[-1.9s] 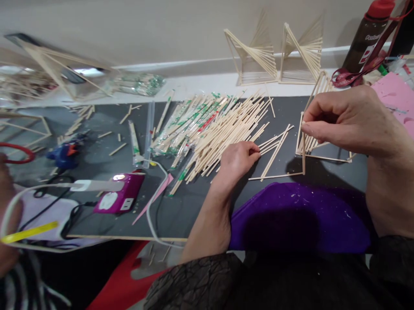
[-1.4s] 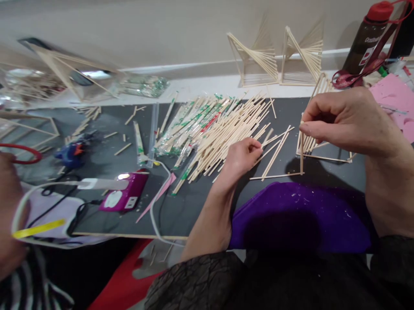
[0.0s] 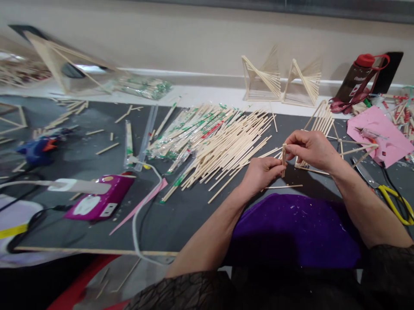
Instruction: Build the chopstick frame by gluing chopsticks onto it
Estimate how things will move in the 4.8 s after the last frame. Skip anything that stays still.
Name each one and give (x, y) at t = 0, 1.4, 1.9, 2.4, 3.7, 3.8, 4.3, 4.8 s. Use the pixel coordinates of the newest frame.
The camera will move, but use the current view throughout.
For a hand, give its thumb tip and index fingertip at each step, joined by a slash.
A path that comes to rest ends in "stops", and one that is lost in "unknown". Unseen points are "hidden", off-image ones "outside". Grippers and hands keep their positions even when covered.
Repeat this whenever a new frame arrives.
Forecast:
wooden chopstick: (285, 160) hidden hidden hidden (286, 160) (286, 160) (293, 163) (305, 190)
wooden chopstick: (283, 161) (288, 184) hidden hidden (298, 203) stops
wooden chopstick: hidden (270, 156) (266, 157) (263, 151) (285, 159) (285, 159) (280, 153) (290, 161)
left hand: (284, 167)/(283, 176) (280, 187)/(282, 190) (259, 163)/(261, 163) (258, 160)/(259, 158) (283, 167)/(286, 168) (283, 167)/(286, 167) (281, 160)/(281, 159) (292, 165)/(291, 166)
right hand: (285, 148)/(286, 153) (293, 181)/(297, 189) (276, 206)/(280, 214) (278, 197)/(277, 203) (290, 151)/(285, 155) (291, 152)/(286, 155) (301, 151)/(296, 153) (313, 188)/(313, 193)

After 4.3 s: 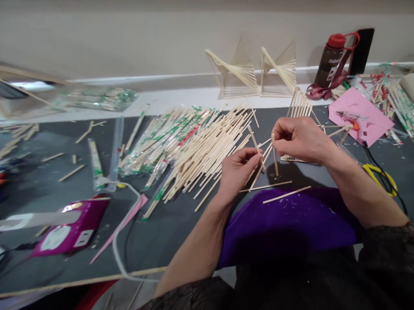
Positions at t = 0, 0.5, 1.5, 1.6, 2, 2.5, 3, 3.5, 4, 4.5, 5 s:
wooden chopstick: (275, 157) (294, 182) (313, 184) stops
wooden chopstick: (257, 149) (265, 156) (332, 113) (335, 112) (320, 118) (310, 127) (307, 126) (309, 125) (313, 124) (317, 124) (317, 125)
left hand: (263, 156)/(263, 155) (273, 159)/(274, 160) (317, 139)/(309, 138) (318, 140)/(311, 143) (293, 137)/(291, 139) (294, 153)/(291, 147) (291, 153)/(296, 152) (292, 155)/(297, 151) (295, 155)/(299, 150) (297, 153)/(300, 151) (298, 153)/(300, 152)
right hand: (279, 144)/(275, 146) (300, 179)/(301, 183) (326, 87)/(333, 89) (327, 87)/(334, 89) (326, 91)/(331, 93) (313, 109)/(316, 109) (308, 109)/(312, 112) (308, 111)/(313, 112) (310, 114)/(313, 115) (311, 114)/(314, 116) (309, 113)/(314, 118)

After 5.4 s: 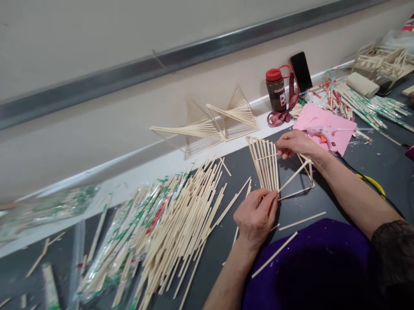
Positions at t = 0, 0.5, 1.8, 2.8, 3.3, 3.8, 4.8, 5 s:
wooden chopstick: (277, 169) (277, 168) (277, 167) (277, 168) (279, 167) (278, 166) (299, 204) (285, 211)
left hand: (274, 195)/(276, 192) (276, 194)/(277, 192) (278, 193)/(279, 190) (271, 188)/(268, 180) (270, 159)/(268, 159) (280, 164)/(279, 157) unknown
right hand: (276, 146)/(278, 151) (278, 149)/(279, 153) (276, 146)/(279, 150) (276, 147)/(279, 150) (278, 146)/(280, 150) (277, 145)/(279, 149) (284, 173)/(293, 170) (270, 217)/(281, 207)

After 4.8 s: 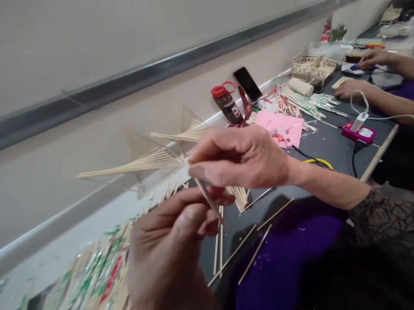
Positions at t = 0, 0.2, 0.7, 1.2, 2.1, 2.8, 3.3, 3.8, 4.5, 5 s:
wooden chopstick: (207, 195) (217, 206) (222, 205) (210, 199) (223, 192) (233, 187) (232, 186) (218, 186) (207, 183) (209, 183)
pink hot glue gun: (278, 135) (278, 135) (278, 135) (277, 135) hidden (283, 116) (287, 97) (236, 94) (221, 119) (225, 121)
right hand: (181, 177)/(199, 173) (179, 210)/(201, 203) (303, 137)/(302, 141) (288, 140)/(290, 142) unknown

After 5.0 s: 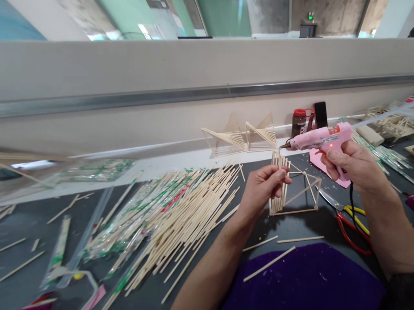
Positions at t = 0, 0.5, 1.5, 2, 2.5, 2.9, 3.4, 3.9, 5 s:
wooden chopstick: (281, 176) (280, 175) (283, 176) (283, 176) (283, 176) (283, 176) (282, 176) (269, 163) (246, 154)
pink hot glue gun: (323, 140) (323, 141) (324, 140) (323, 140) (325, 140) (324, 141) (323, 141) (317, 142) (312, 152)
left hand: (289, 169)/(289, 174) (288, 170)/(289, 172) (287, 169)/(295, 171) (287, 169)/(294, 180) (289, 169)/(293, 183) (290, 169)/(295, 176) (290, 170)/(292, 172) (276, 160)/(273, 165) (254, 148)/(250, 156)
right hand: (322, 150)/(327, 169) (320, 154)/(332, 171) (323, 154)/(334, 171) (320, 157)/(333, 177) (322, 156)/(334, 175) (322, 157)/(334, 174) (321, 157)/(328, 170) (316, 158)/(311, 165) (309, 166)/(316, 177)

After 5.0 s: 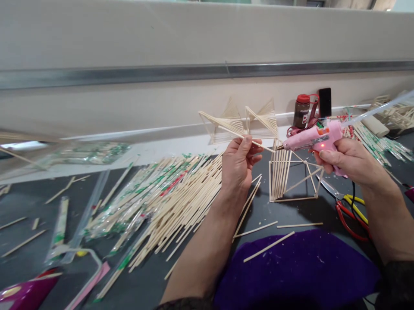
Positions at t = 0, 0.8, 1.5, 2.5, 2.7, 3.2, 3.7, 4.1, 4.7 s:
wooden chopstick: (246, 139) (248, 139) (248, 139) (249, 140) (250, 140) (252, 141) stops
left hand: (254, 131)/(250, 141) (256, 132)/(252, 142) (255, 132)/(252, 142) (258, 134)/(254, 142) (259, 135)/(255, 142) (259, 134)/(255, 141) (264, 136)/(259, 144) stops
right hand: (314, 152)/(320, 164) (313, 155)/(328, 169) (316, 156)/(329, 168) (313, 156)/(329, 169) (313, 155)/(328, 169) (318, 157)/(331, 168) (318, 159)/(332, 168) (318, 160)/(323, 168) (318, 158)/(326, 168)

